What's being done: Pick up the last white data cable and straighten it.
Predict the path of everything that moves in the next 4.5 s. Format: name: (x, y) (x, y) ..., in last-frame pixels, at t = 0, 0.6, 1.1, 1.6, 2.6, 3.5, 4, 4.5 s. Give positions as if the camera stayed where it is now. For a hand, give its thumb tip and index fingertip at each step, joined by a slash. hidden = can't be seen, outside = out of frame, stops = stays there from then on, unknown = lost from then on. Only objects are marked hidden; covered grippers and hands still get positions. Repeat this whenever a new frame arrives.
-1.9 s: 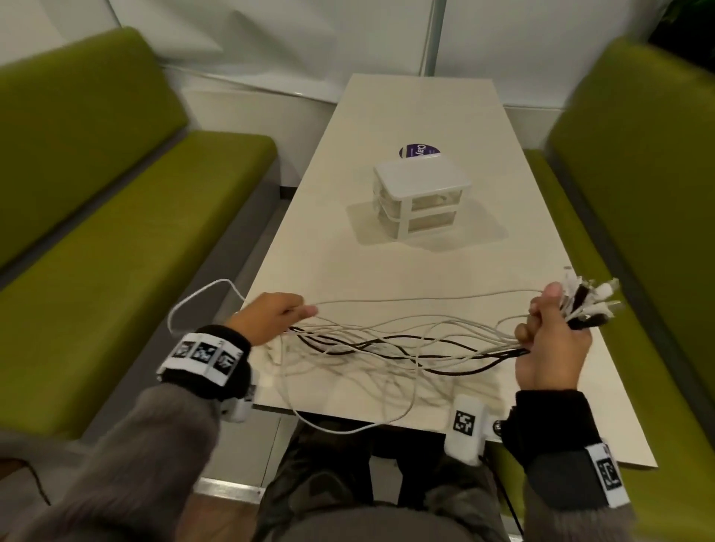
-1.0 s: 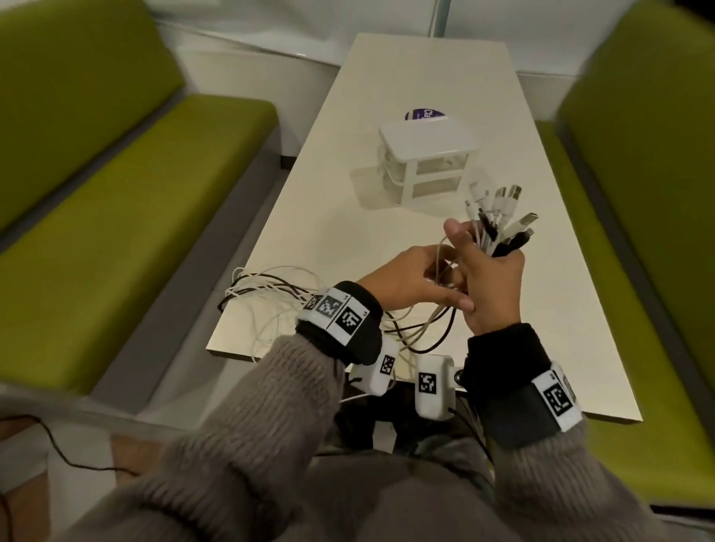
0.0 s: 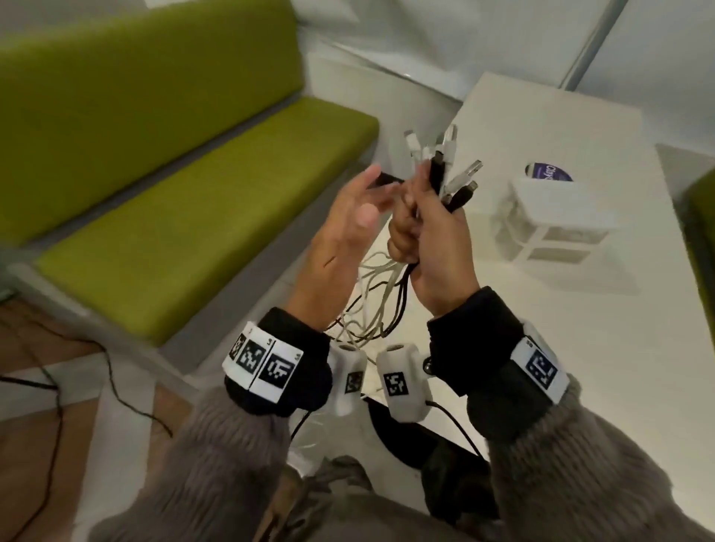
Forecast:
bundle of white and black data cables: (383, 296) (299, 292) (240, 309) (252, 284) (234, 291) hidden hidden hidden
left hand: (391, 212)/(388, 178) (282, 354)/(288, 332) (164, 213)/(170, 175) (276, 292)/(280, 307) (259, 252)/(260, 253) unknown
right hand: (418, 164)/(412, 210) (341, 141)/(336, 182) (228, 201)/(225, 224) (244, 174)/(241, 212) (228, 156)/(227, 197) unknown

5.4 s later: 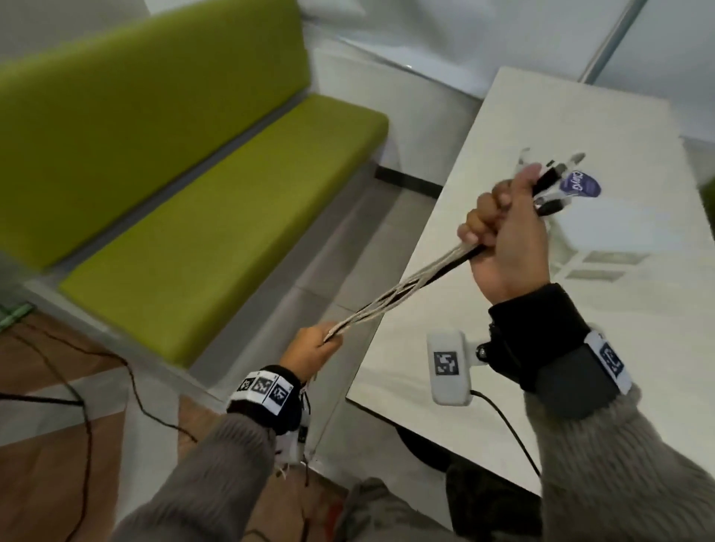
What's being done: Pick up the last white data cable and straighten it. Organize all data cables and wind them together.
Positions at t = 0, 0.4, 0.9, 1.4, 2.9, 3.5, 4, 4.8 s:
bundle of white and black data cables: (402, 291) (493, 333) (559, 382) (555, 385) hidden (464, 323) (514, 334) (549, 325)
left hand: (344, 332)/(332, 347) (398, 324)/(383, 330) (473, 373)/(469, 329) outside (445, 343)/(433, 311) (484, 328)/(469, 352) (500, 333)/(490, 346) (528, 328)/(520, 330)
right hand: (538, 161)/(509, 203) (705, 295)/(676, 329) outside outside/(702, 387) (424, 289)/(405, 272) (507, 256)/(457, 253) (553, 280)/(491, 265) (531, 308)/(508, 312)

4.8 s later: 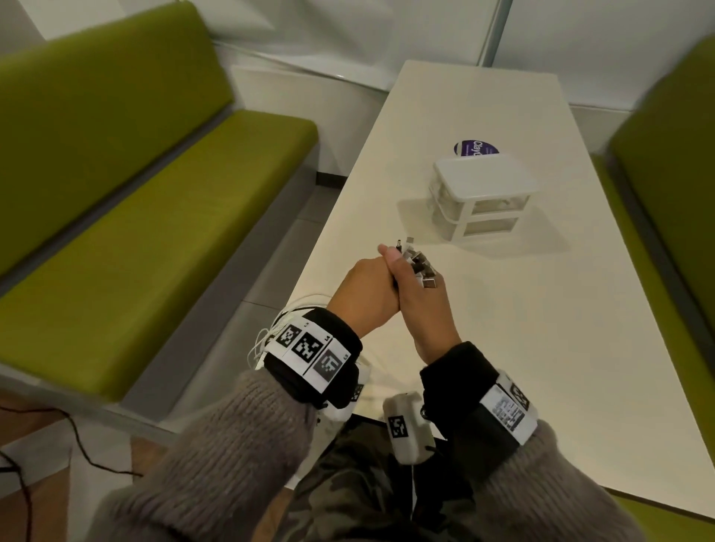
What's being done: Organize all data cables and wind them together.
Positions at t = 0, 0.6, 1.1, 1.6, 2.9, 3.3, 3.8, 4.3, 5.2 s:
bundle of white and black data cables: (416, 266) (436, 284) (457, 306) (469, 318) (456, 320) (476, 309) (490, 310) (478, 278) (485, 282)
left hand: (399, 274)/(398, 279) (443, 295)/(412, 296) (457, 316)/(431, 318) (456, 324)/(434, 330) (450, 288)/(408, 290) (468, 257)/(452, 280) (489, 265)/(469, 286) (450, 296)/(423, 295) (457, 287)/(441, 300)
right hand: (389, 250)/(376, 261) (511, 222)/(505, 247) (515, 248)/(524, 282) (537, 275)/(544, 302) (480, 282)/(512, 304) (489, 267)/(467, 286) (464, 287)/(458, 288) (528, 262)/(536, 290) (527, 267)/(544, 295)

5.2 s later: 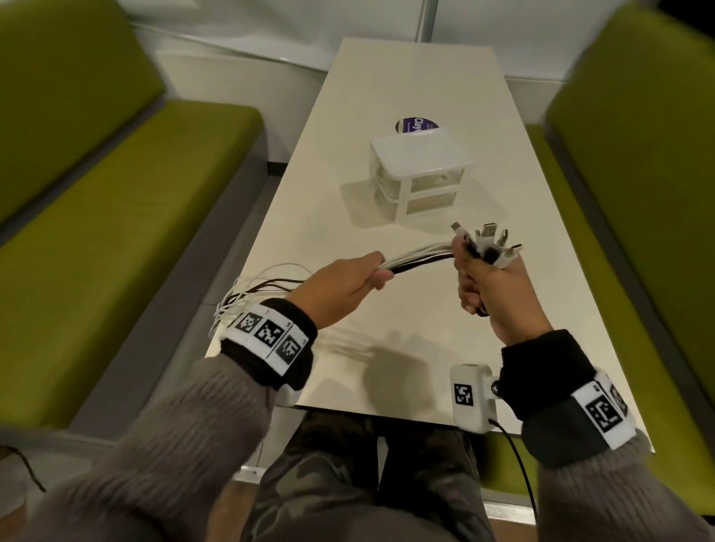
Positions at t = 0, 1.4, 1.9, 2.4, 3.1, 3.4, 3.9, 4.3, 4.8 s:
bundle of white and black data cables: (416, 258) (434, 259) (443, 272) (433, 272) (438, 275) (439, 285) (410, 311) (393, 276) (396, 278)
left hand: (389, 266)/(376, 281) (414, 278)/(408, 275) (427, 285)/(398, 288) (405, 290)/(400, 250) (379, 287)/(370, 287) (362, 282)/(351, 296) (370, 265)/(351, 270) (378, 259)/(368, 262) (383, 266)/(363, 270)
right hand: (453, 239)/(469, 265) (425, 243)/(426, 250) (481, 233)/(471, 242) (486, 232)/(473, 241) (499, 232)/(495, 243) (495, 233)/(494, 246) (418, 242)/(421, 253) (360, 280)/(364, 266) (363, 283)/(363, 278)

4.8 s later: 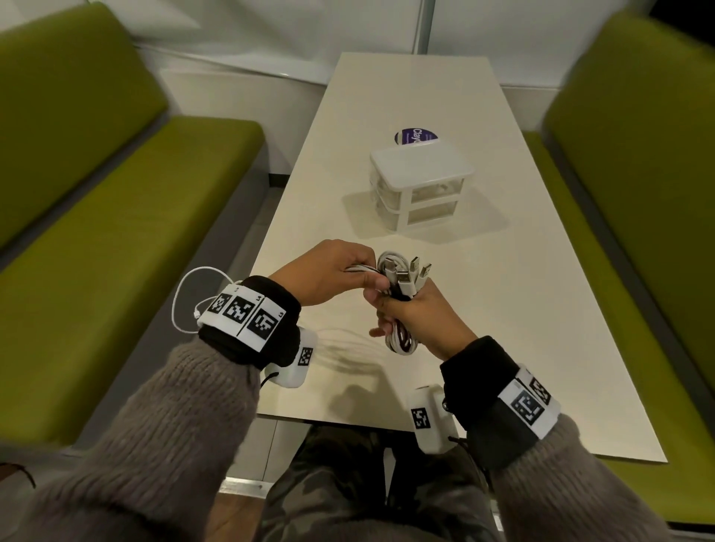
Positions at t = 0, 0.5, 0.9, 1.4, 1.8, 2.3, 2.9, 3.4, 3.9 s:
bundle of white and black data cables: (399, 291) (417, 278) (439, 288) (436, 283) (448, 276) (423, 283) (413, 281) (424, 278) (419, 285)
left hand: (385, 279)/(367, 283) (375, 280)/(355, 287) (316, 300)/(301, 299) (390, 287)/(384, 280) (365, 267)/(350, 292) (388, 273)/(382, 298) (407, 294)/(403, 291) (402, 291)/(403, 277) (399, 294)/(400, 301)
right hand: (366, 296)/(367, 292) (389, 286)/(391, 291) (429, 298)/(436, 306) (411, 290)/(411, 295) (424, 278)/(430, 286) (395, 271)/(396, 265) (383, 271)/(382, 268) (407, 260)/(396, 253) (411, 254)/(407, 269)

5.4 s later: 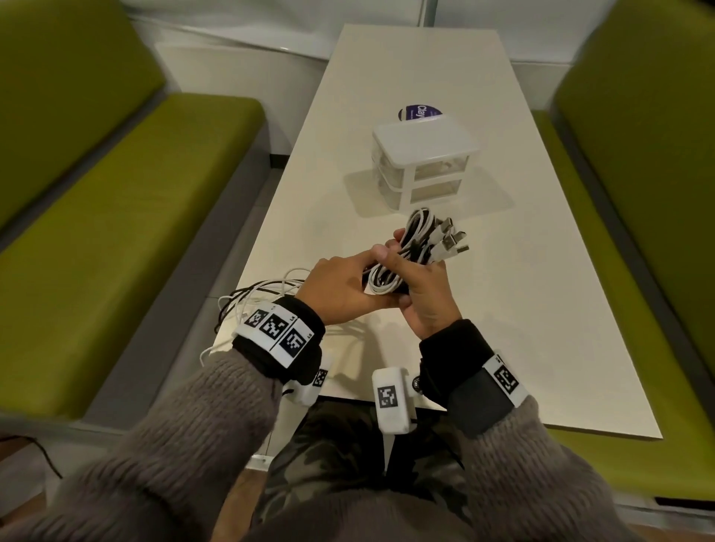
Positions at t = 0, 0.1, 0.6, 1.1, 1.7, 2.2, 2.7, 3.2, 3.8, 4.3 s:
bundle of white and black data cables: (409, 250) (409, 249) (419, 253) (443, 258) (429, 252) (471, 253) (404, 265) (411, 264) (410, 260) (447, 255)
left hand: (411, 293)/(395, 263) (408, 292)/(391, 264) (392, 291)/(384, 267) (367, 282)/(355, 285) (390, 290)/(383, 238) (336, 285)/(339, 291) (355, 252)/(347, 266) (375, 239)/(376, 258) (380, 213)/(383, 243) (387, 259)/(384, 274)
right hand: (370, 253)/(389, 236) (365, 262)/(388, 235) (398, 236)/(406, 241) (440, 225)/(437, 235) (428, 222)/(424, 236) (464, 219)/(465, 225) (370, 277)/(394, 261) (396, 277)/(394, 277) (385, 248)/(389, 257) (422, 243)/(434, 251)

